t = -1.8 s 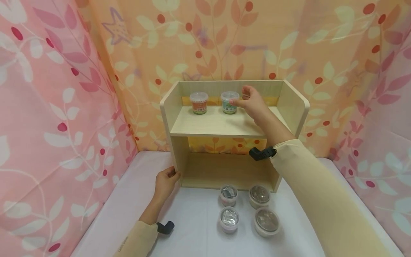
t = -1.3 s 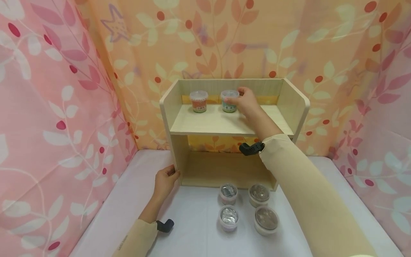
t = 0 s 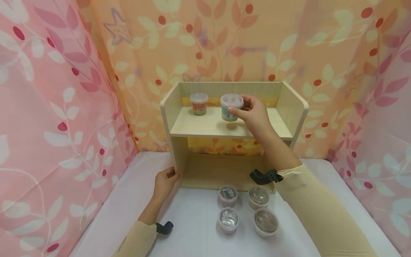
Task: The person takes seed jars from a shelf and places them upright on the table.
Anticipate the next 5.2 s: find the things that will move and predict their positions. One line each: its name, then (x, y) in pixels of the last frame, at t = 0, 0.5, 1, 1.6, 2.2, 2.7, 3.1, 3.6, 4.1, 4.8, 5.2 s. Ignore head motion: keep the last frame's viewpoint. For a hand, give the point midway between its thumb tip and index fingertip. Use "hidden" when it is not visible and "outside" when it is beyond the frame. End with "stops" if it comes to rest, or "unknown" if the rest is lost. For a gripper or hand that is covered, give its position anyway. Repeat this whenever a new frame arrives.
clear seed jar with green label: (231, 107) (226, 122) (216, 138) (199, 166) (195, 179) (194, 188) (195, 192) stops
right hand: (232, 103) (227, 119) (218, 137) (200, 164) (196, 180) (193, 188) (194, 192) (196, 191) (196, 185) (200, 160) (208, 123)

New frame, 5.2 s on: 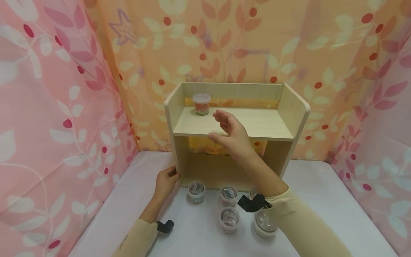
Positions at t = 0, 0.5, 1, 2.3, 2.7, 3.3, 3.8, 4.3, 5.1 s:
clear seed jar with orange label: (202, 104) (202, 104) (202, 104) (206, 107) (210, 116) (211, 142) (204, 171) (198, 193) (195, 214)
right hand: (211, 123) (210, 97) (204, 98) (206, 100) (211, 110) (213, 138) (205, 168) (196, 191) (192, 213)

